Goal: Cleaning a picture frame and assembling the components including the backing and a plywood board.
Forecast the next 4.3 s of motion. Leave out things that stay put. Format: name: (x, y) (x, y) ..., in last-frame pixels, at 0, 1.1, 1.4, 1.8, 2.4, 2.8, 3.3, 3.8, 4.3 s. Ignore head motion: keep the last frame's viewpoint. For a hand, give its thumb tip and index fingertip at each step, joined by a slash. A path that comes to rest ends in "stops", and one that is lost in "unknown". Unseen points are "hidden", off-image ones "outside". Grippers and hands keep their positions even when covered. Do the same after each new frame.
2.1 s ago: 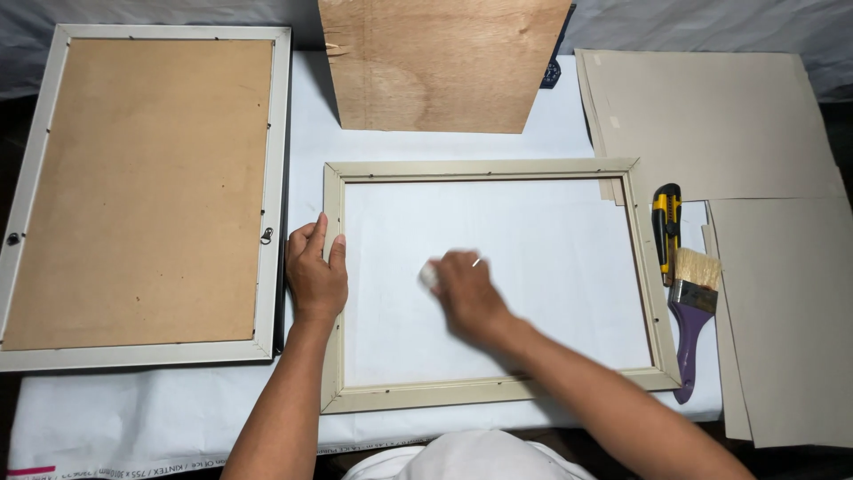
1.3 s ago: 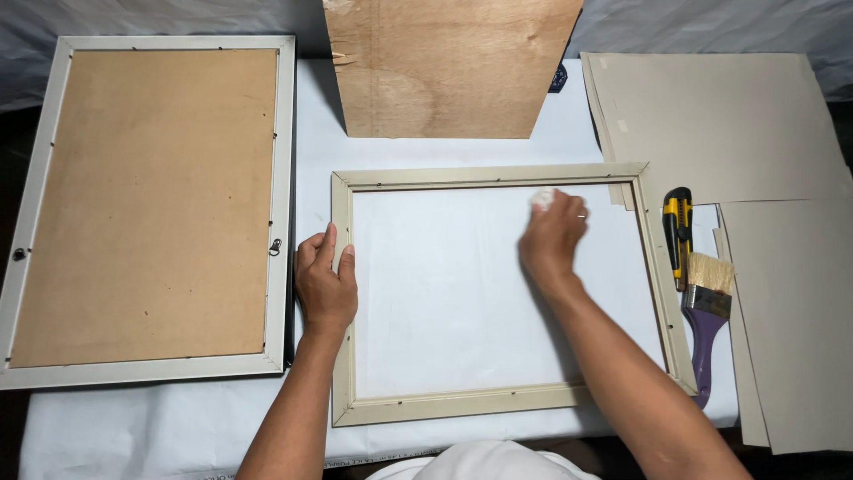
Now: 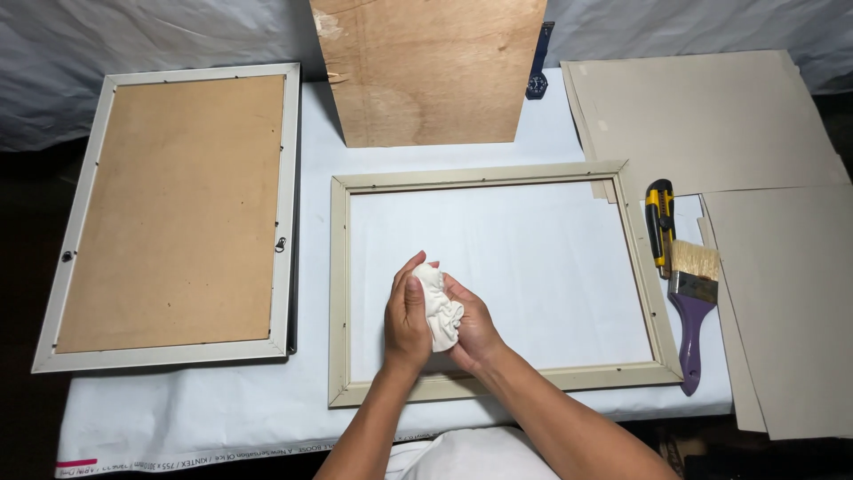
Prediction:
white cloth: (437, 307) (371, 202) (438, 198) (533, 191) (618, 185) (625, 211) (641, 285) (649, 338) (633, 355)
left hand: (414, 278)/(436, 261) (376, 209)/(370, 206) (440, 204)/(434, 200) (535, 196)/(527, 195) (612, 191)/(605, 189) (626, 230)/(624, 225) (633, 289)/(631, 283) (648, 333)/(649, 336) (617, 350)/(632, 363)
right hand: (442, 282)/(426, 285) (625, 214)/(630, 196) (626, 217)/(627, 193) (632, 216)/(634, 191) (635, 216)/(635, 193) (635, 218)/(629, 195) stops

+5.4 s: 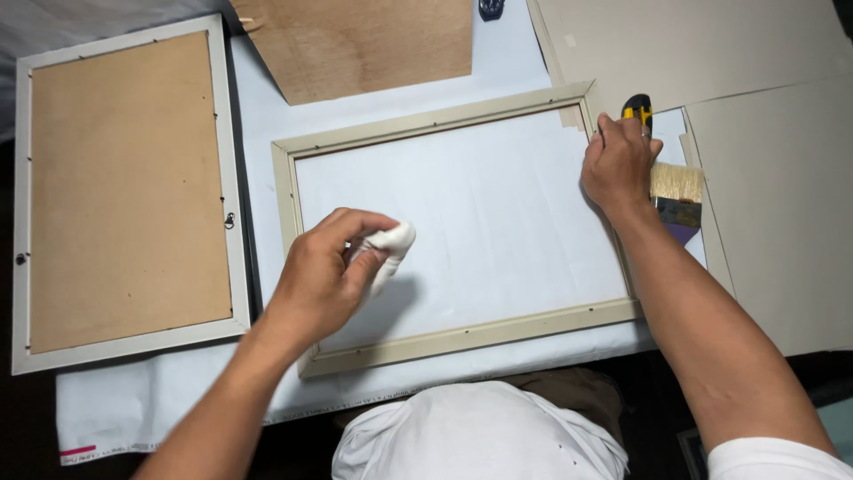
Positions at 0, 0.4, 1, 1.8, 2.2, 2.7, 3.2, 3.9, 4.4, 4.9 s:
white cloth: (386, 249) (453, 267) (552, 183) (494, 166) (413, 196) (501, 162) (350, 198) (471, 136) (307, 171) (336, 291)
left hand: (379, 257)/(395, 228) (447, 257)/(438, 238) (309, 313)/(279, 286) (370, 363)/(293, 291) (373, 368)/(294, 294) (375, 368)/(297, 295) stops
right hand: (596, 136)/(600, 118) (472, 250)/(449, 218) (566, 197)/(564, 177) (490, 178)/(498, 148) (418, 205)/(421, 202) (499, 166)/(507, 151) (360, 201)/(363, 205) (474, 147)/(479, 139) (318, 174)/(318, 165) (339, 293)/(333, 292)

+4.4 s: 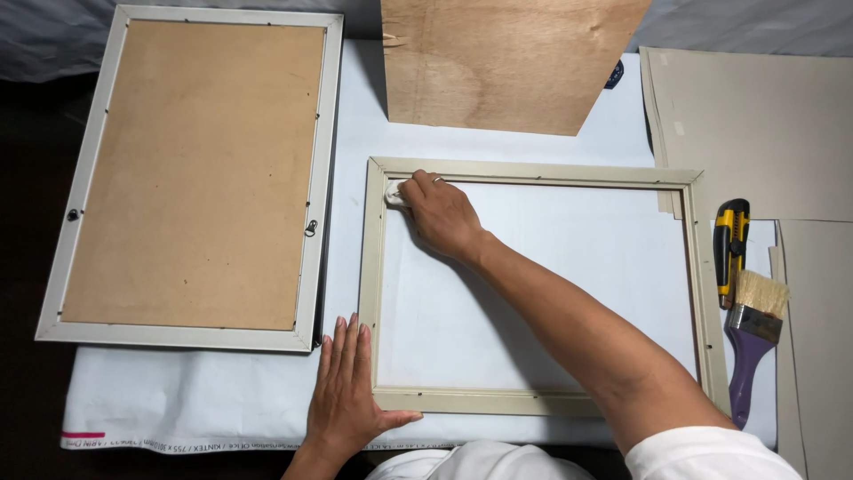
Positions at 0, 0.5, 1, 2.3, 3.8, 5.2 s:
white cloth: (396, 195) (418, 354) (452, 234) (558, 266) (663, 221) (605, 334)
right hand: (407, 201)/(409, 192) (422, 342)/(411, 337) (463, 232)/(457, 227) (545, 265)/(538, 259) (651, 227)/(636, 212) (582, 294)/(574, 278)

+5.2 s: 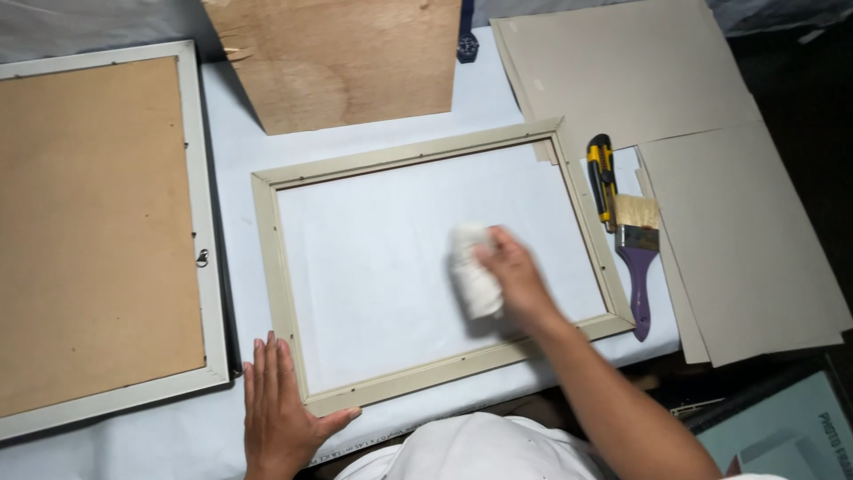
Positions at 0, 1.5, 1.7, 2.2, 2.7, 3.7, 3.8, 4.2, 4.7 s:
white cloth: (475, 271) (662, 289) stops
purple-handled paintbrush: (637, 247) (273, 237) (402, 191) (565, 140) (534, 268) (383, 370) (456, 335) (596, 262) (406, 288)
right hand: (478, 248)/(470, 237) (307, 234)/(309, 240) (428, 184)/(429, 199) (615, 160)/(572, 149) (592, 285)/(556, 272) (433, 369)/(416, 367) (502, 336)/(480, 335) (632, 277)/(648, 284) (446, 282)/(436, 284)

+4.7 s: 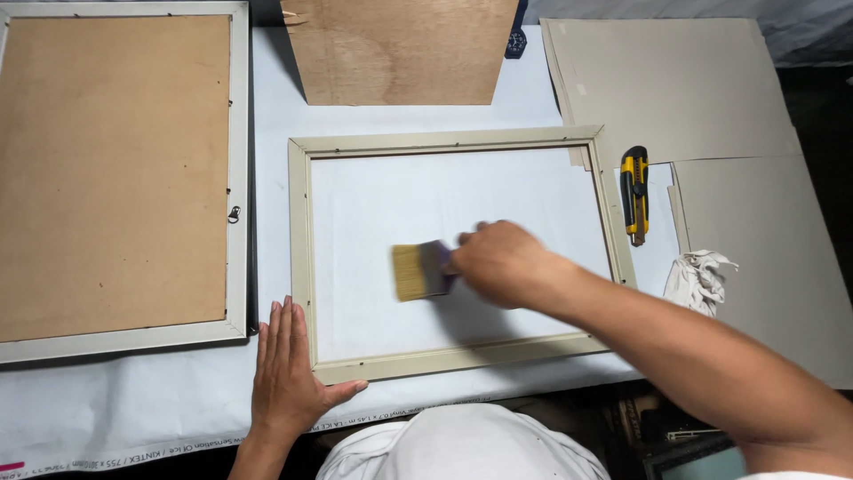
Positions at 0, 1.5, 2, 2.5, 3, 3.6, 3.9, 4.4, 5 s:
purple-handled paintbrush: (433, 268) (378, 179) (611, 164) (703, 247) (669, 252) stops
yellow and black utility knife: (634, 193) (634, 193) (634, 193) (634, 193) (664, 166) (713, 274) (720, 271) stops
gray backing sheet with tape tabs: (669, 91) (669, 91) (669, 91) (669, 91) (669, 91) (669, 91) (669, 91) (667, 79) (700, 75)
left hand: (366, 386)/(296, 306) (365, 388)/(297, 309) (366, 387)/(295, 310) (361, 388)/(297, 307) (361, 390)/(297, 311) (382, 383)/(313, 294) (477, 199)/(446, 137) (488, 182)/(452, 139) (479, 167)/(438, 122)
right hand: (471, 268)/(460, 270) (417, 195)/(394, 184) (644, 183)/(630, 179) (674, 303)/(688, 280) (627, 188)/(654, 175) (687, 276)/(705, 264) (676, 158)/(664, 166) (675, 113)/(660, 139) (711, 139)/(699, 135)

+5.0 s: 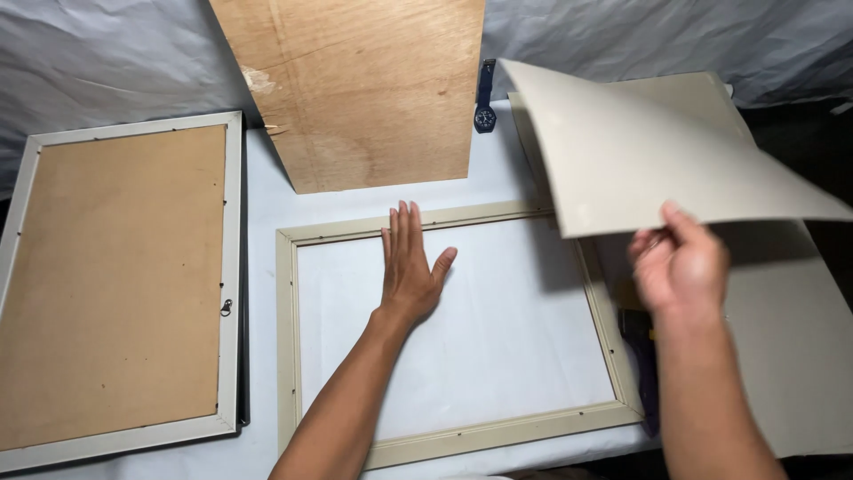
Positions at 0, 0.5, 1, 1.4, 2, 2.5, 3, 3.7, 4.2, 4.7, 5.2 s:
gray backing sheet with tape tabs: (653, 157) (494, 345) (444, 356) (445, 331) (439, 332) (440, 328) (436, 331) (445, 325) (436, 327) (439, 328) (444, 329)
left hand: (453, 247)/(412, 206) (341, 374)/(324, 349) (301, 416)/(279, 390) (312, 392)/(282, 362) (296, 379)/(290, 357) (307, 374)/(298, 345) (304, 367)/(278, 358) (317, 380)/(288, 363) (343, 384)/(305, 349) (307, 382)/(289, 359) (281, 418)/(279, 345)
right hand: (677, 213)/(667, 207) outside/(480, 421) (622, 404)/(628, 372) (614, 373)/(621, 348) (608, 363)/(608, 339) (602, 363)/(607, 345) (601, 360)/(609, 342) (593, 358)/(615, 343) (559, 355)/(591, 335) (564, 351)/(589, 333) (560, 353)/(584, 335)

